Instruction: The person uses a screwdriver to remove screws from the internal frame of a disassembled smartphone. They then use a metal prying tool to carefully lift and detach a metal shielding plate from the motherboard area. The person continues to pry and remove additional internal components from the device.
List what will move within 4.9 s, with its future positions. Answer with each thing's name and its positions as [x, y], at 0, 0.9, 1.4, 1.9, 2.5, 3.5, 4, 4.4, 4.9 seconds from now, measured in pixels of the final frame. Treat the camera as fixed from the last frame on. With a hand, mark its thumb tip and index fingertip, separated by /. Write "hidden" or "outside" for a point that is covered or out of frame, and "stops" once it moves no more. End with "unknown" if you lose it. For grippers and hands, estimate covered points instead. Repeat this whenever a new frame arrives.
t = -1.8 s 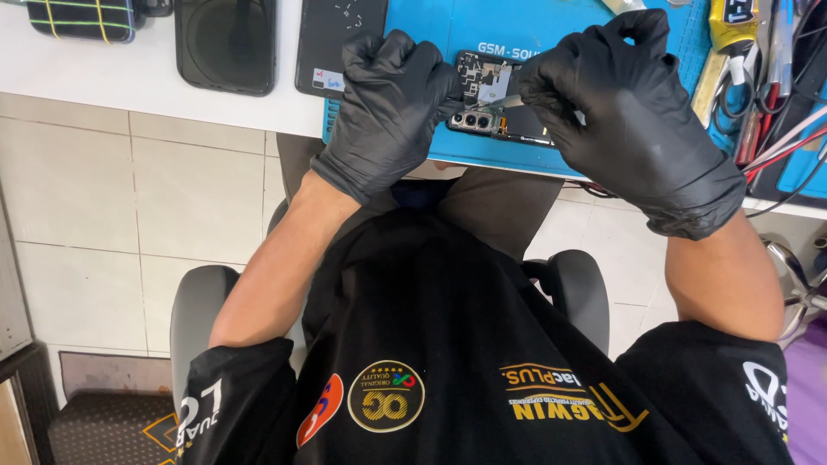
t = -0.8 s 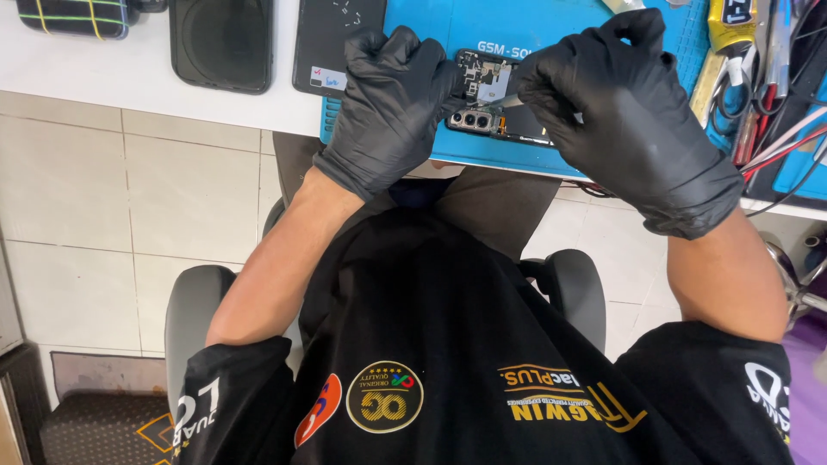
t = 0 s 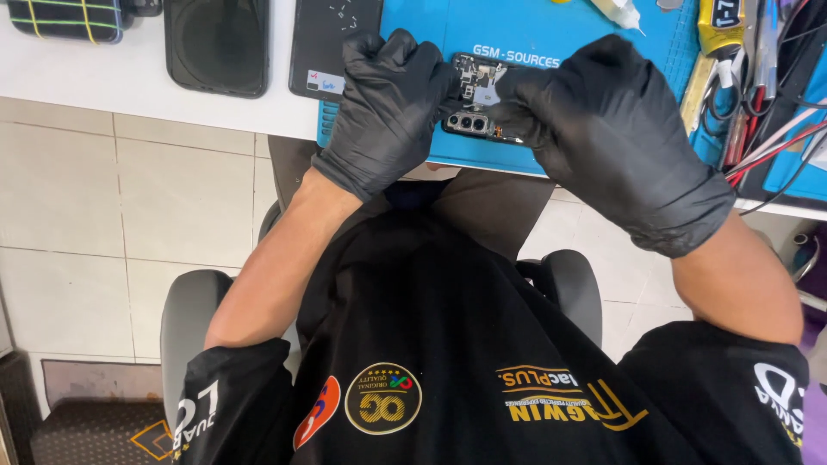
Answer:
opened smartphone with exposed internals: [514, 106] [514, 106] [514, 106] [514, 106] [514, 106] [520, 103] [519, 97] [519, 100] [532, 96]
precision screwdriver with red cap: hidden hidden [450, 40] outside [662, 120] hidden hidden hidden hidden
curved metal tweezers: [451, 99] [451, 96] [349, 45] [338, 32] [333, 33] [438, 137] [438, 130] [446, 131] [482, 81]
metal shield plate with black charging coil sheet: [491, 90] [491, 90] [491, 90] [491, 90] [491, 90] [491, 90] [491, 90] [545, 4] outside
left hand: [421, 84]/[443, 75] [422, 89]/[447, 67] [386, 29]/[365, 6] outside [295, 43]/[341, 1] [460, 138]/[483, 20] [465, 118]/[485, 24] [454, 142]/[491, 39] [510, 78]/[518, 57]
right hand: [494, 108]/[516, 84] [506, 105]/[521, 92] [501, 29]/[507, 67] outside/[487, 22] [687, 135]/[679, 137] [673, 22]/[581, 9] outside outside [721, 13]/[637, 15]

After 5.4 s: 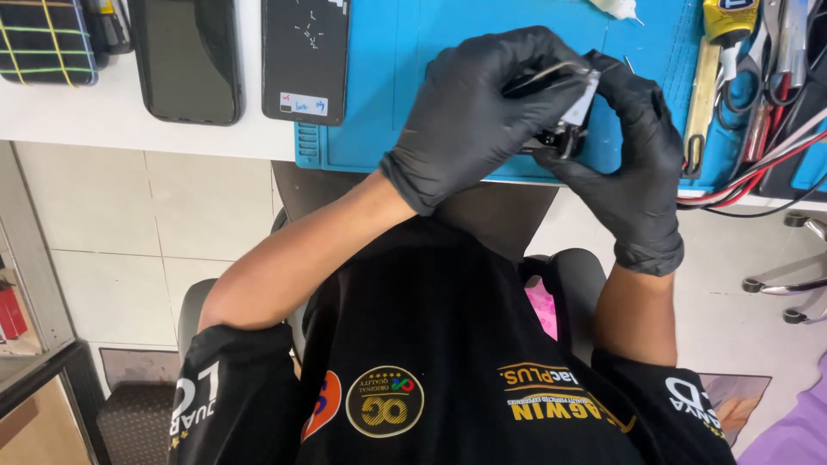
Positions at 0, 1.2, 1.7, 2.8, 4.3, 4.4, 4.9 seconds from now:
opened smartphone with exposed internals: [536, 127] [508, 111] stops
curved metal tweezers: [532, 80] [502, 209] [506, 207] [303, 27] [304, 45] [303, 37] [246, 39]
metal shield plate with black charging coil sheet: [578, 106] [581, 95] [739, 116] [479, 62] [389, 72] stops
left hand: [584, 78]/[586, 83] [489, 167]/[554, 148] [489, 170]/[547, 146] [306, 54]/outside [260, 55]/[277, 7] [256, 43]/[271, 0] [233, 45]/outside
right hand: [539, 144]/[600, 62] [583, 155]/[590, 59] [733, 132]/[720, 67] [445, 102]/[468, 59] [363, 61]/outside [364, 59]/outside [697, 75]/[722, 25]

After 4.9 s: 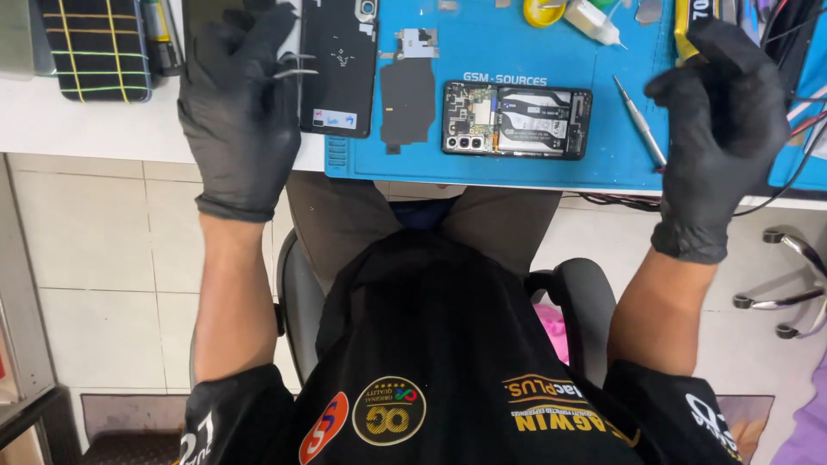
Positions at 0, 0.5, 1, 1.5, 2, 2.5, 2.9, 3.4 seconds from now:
opened smartphone with exposed internals: [516, 120] [516, 120] [516, 120] [514, 114] [523, 120] [491, 113] [613, 95] [560, 128]
curved metal tweezers: [282, 67] [364, 134] [512, 122] [669, 109] stops
yellow T-7000 glue tube: [702, 15] [702, 15] [702, 15] [650, 9] [703, 11] stops
left hand: [286, 65]/[284, 12] [391, 167]/[352, 121] [494, 208]/[479, 168] [440, 187]/[442, 175] [438, 199]/[405, 164] [407, 137]/[473, 87] [475, 115]/[585, 65] [447, 159]/[498, 91]
right hand: [685, 80]/[702, 38] [600, 150]/[608, 126] [655, 116]/[661, 117] [525, 158]/[543, 67] [528, 174]/[548, 71] [608, 179]/[610, 71] [715, 248]/[770, 109] [579, 250]/[620, 167]

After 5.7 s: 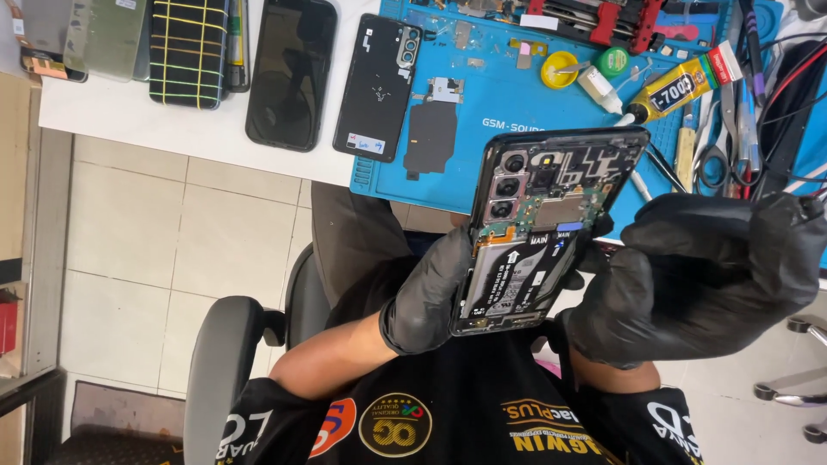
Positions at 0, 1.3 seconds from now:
opened smartphone with exposed internals: [543, 230] [581, 206]
left hand: [477, 227]/[548, 211] [514, 268]/[551, 164]
right hand: [627, 243]/[785, 208] [562, 225]/[619, 139]

